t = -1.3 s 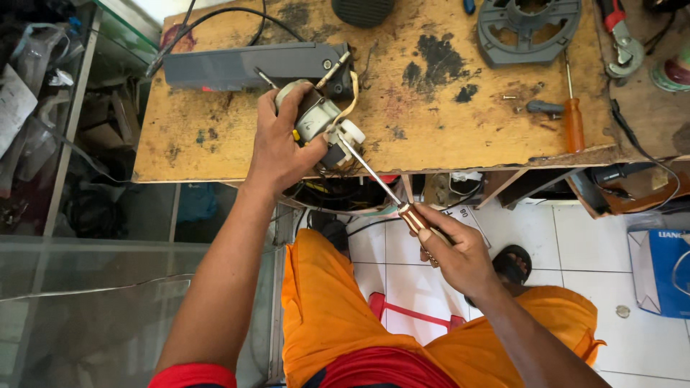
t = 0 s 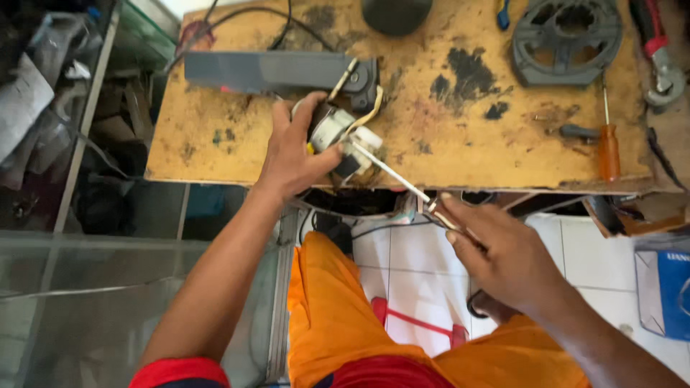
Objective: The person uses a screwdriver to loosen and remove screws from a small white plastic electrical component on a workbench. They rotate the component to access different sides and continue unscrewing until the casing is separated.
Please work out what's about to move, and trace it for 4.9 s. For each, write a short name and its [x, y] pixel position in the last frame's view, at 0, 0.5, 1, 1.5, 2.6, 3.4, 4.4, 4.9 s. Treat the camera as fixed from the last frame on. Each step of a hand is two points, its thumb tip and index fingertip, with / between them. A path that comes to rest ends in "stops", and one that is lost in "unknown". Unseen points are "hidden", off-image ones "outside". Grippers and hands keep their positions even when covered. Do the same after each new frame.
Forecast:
long screwdriver with brown and cream striped handle: [431, 206] [443, 197] [451, 185] [449, 179] [450, 181] [436, 167] [430, 169] [407, 188]
fan motor with white plastic gearbox: [337, 135] [340, 137] [340, 135] [335, 132] [335, 132] [328, 132] [322, 133] [322, 132]
left hand: [341, 156]/[323, 98] [341, 153]/[326, 100] [344, 145]/[323, 96] [340, 147]/[319, 99] [347, 146]/[320, 99] [346, 151]/[298, 100] [340, 154]/[300, 110] [328, 145]/[299, 111]
right hand: [451, 240]/[443, 205] [481, 235]/[472, 191] [517, 206]/[517, 208] [512, 203]/[509, 188] [463, 213]/[461, 169] [422, 173]/[444, 177] [397, 168]/[402, 154] [376, 163]/[381, 152]

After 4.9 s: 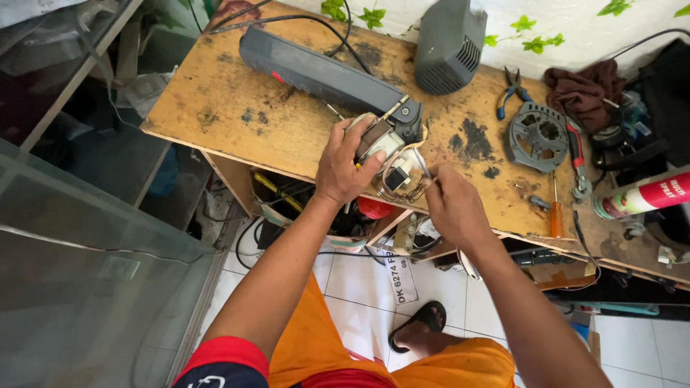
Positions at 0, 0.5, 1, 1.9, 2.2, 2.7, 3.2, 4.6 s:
long screwdriver with brown and cream striped handle: [444, 211] [440, 170] [437, 163] [436, 182] [435, 183] [432, 188] [432, 183] [452, 189]
left hand: [383, 158]/[370, 122] [379, 155]/[370, 121] [374, 149]/[372, 122] [378, 149]/[373, 122] [377, 150]/[373, 123] [377, 150]/[372, 123] [380, 152]/[373, 123] [392, 145]/[381, 118]
right hand: [426, 185]/[426, 177] [403, 164]/[405, 148] [403, 168]/[404, 157] [400, 166]/[407, 161] [401, 167]/[409, 166] [402, 165]/[407, 162] [403, 171]/[409, 166] [430, 165]/[434, 157]

